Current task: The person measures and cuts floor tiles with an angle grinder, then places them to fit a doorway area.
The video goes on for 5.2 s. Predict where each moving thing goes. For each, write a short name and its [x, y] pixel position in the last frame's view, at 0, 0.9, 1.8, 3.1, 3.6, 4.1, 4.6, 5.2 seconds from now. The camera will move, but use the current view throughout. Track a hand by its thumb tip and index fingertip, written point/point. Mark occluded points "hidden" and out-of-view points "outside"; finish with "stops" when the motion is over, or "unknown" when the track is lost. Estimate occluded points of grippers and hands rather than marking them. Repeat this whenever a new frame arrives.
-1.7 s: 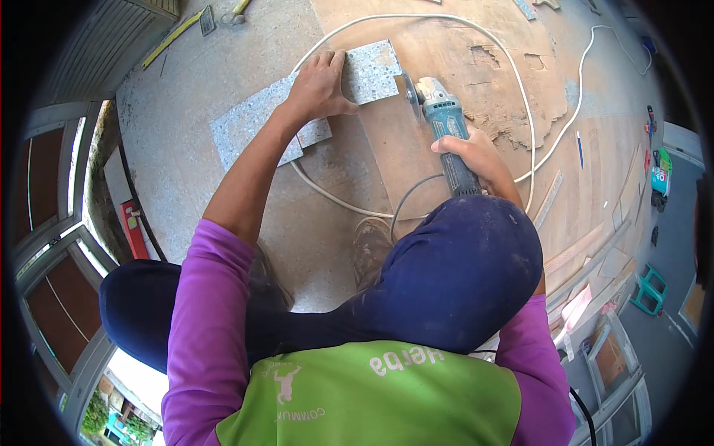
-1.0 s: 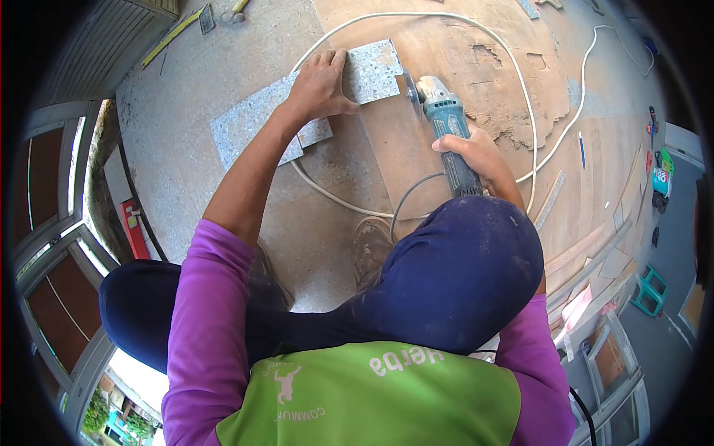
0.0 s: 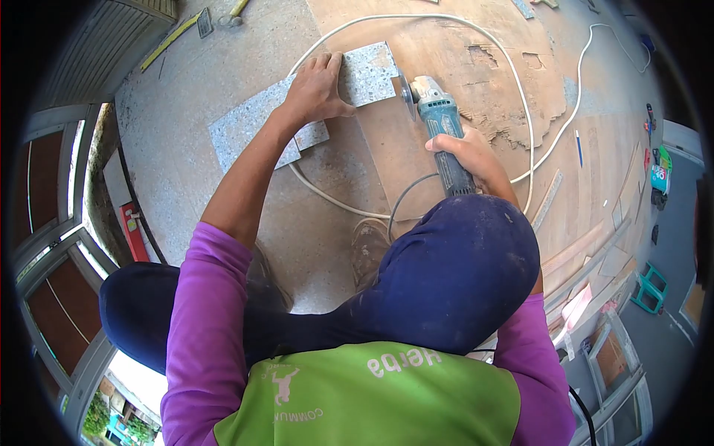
left hand: [347, 112]/[337, 53] [348, 112]/[338, 53] [351, 113]/[342, 54] [355, 118]/[350, 62] stops

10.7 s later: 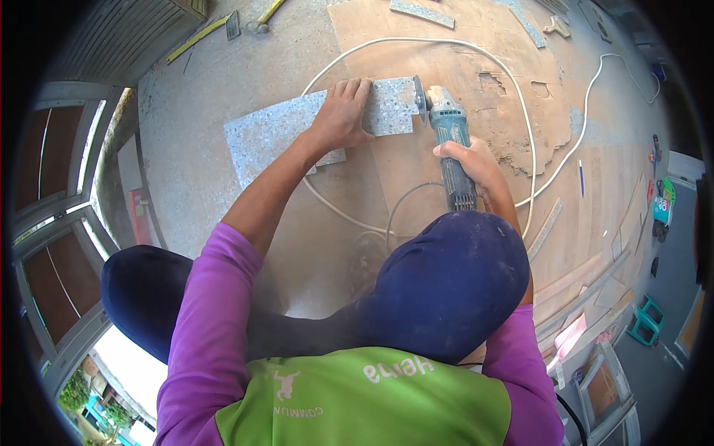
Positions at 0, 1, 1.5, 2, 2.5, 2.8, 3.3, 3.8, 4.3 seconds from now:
teal angle grinder: [451, 133] [452, 130] [452, 129] [457, 136] [452, 128] [453, 137] [483, 142] [490, 135] [492, 133]
notched speckled tile piece: [382, 108] [385, 109] [383, 111] [377, 97] [383, 104] [375, 93] [370, 90] [364, 94] [364, 94]
left hand: [369, 136]/[368, 79] [371, 135]/[371, 81] [370, 139]/[371, 82] [368, 126]/[361, 69] [370, 134]/[368, 76] [365, 123]/[359, 67] [363, 118]/[353, 69] [489, 177]/[482, 168] [481, 180]/[471, 166]
right hand: [440, 150]/[446, 152] [443, 144]/[449, 147] [440, 143]/[446, 147] [446, 154]/[452, 157] [443, 142]/[448, 146] [445, 154]/[448, 154] [477, 147]/[470, 151] [491, 129]/[477, 127] [499, 125]/[490, 128]

